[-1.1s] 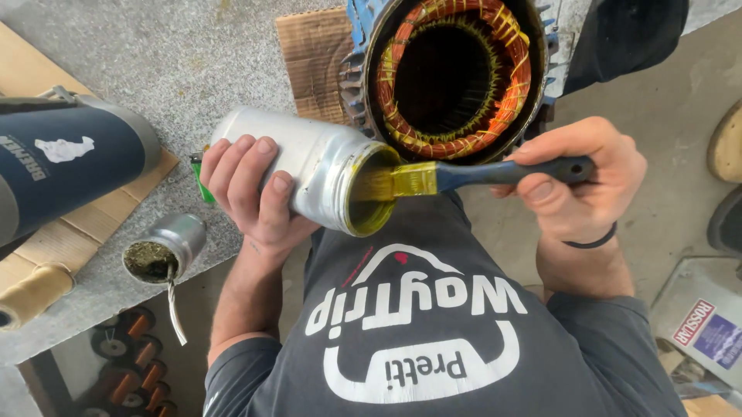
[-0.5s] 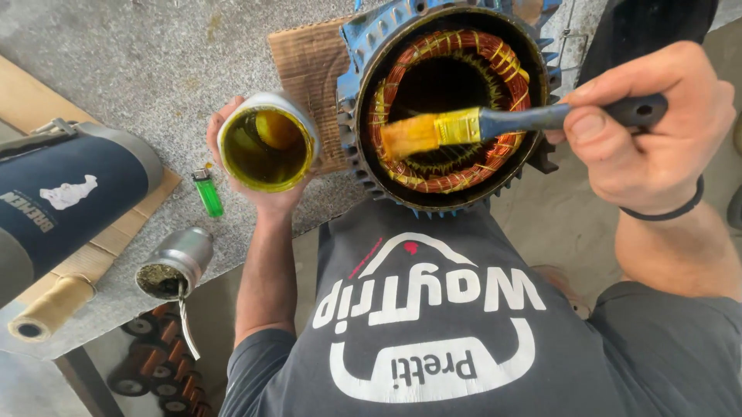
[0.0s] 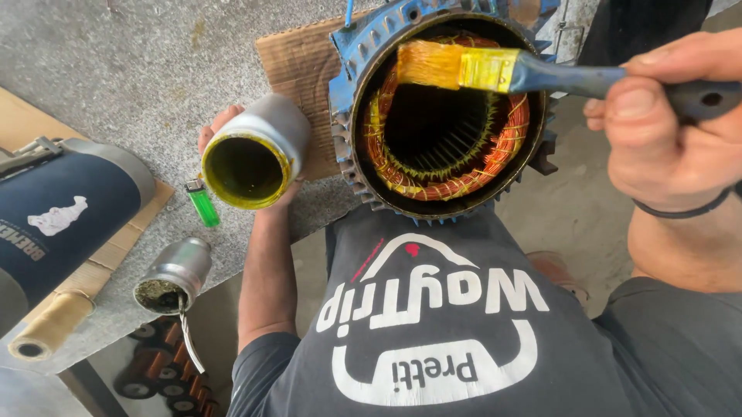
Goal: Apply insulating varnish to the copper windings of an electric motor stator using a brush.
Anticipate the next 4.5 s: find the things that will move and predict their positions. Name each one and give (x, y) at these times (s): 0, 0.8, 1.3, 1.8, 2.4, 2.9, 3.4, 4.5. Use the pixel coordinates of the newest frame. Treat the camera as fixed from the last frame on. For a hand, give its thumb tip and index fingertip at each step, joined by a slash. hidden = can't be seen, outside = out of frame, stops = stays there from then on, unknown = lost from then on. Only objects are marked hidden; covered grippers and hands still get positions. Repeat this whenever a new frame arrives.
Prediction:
paintbrush with dark blue handle: (556, 76) (484, 165) (486, 150) (462, 86) (461, 102) (460, 101) (505, 137) (544, 100)
silver varnish jar: (257, 153) (239, 136) (231, 128) (223, 131) (239, 134) (223, 135) (234, 123) (226, 127)
left hand: (309, 165)/(207, 126) (292, 159)/(188, 110) (285, 155)/(182, 101) (277, 153)/(221, 109) (291, 160)/(186, 106) (285, 153)/(217, 107) (281, 153)/(267, 136) (280, 156)/(218, 100)
right hand: (623, 100)/(642, 80) (533, 183)/(556, 157) (563, 178)/(543, 162) (506, 107)/(492, 79) (486, 170)/(492, 148) (455, 186)/(489, 195) (503, 210)/(534, 222) (544, 118)/(559, 116)

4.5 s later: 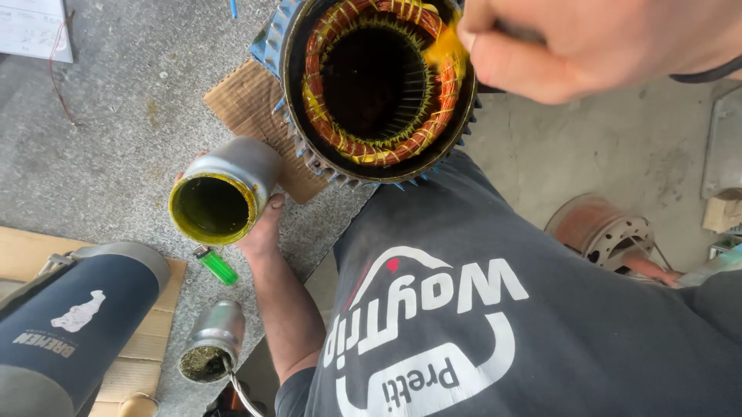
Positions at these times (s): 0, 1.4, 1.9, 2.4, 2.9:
paintbrush with dark blue handle: (475, 35) (475, 131) (539, 75) outside (388, 239)
silver varnish jar: (226, 191) (237, 179) (267, 213) (255, 208) (273, 211)
left hand: (282, 197)/(211, 171) (284, 185)/(235, 176) (316, 218)/(221, 210) (309, 213)/(213, 201) (325, 211)/(231, 205)
right hand: (483, 49)/(496, 42) (501, 115)/(514, 86) (607, 54)/(626, 52) outside (467, 253)/(447, 220)

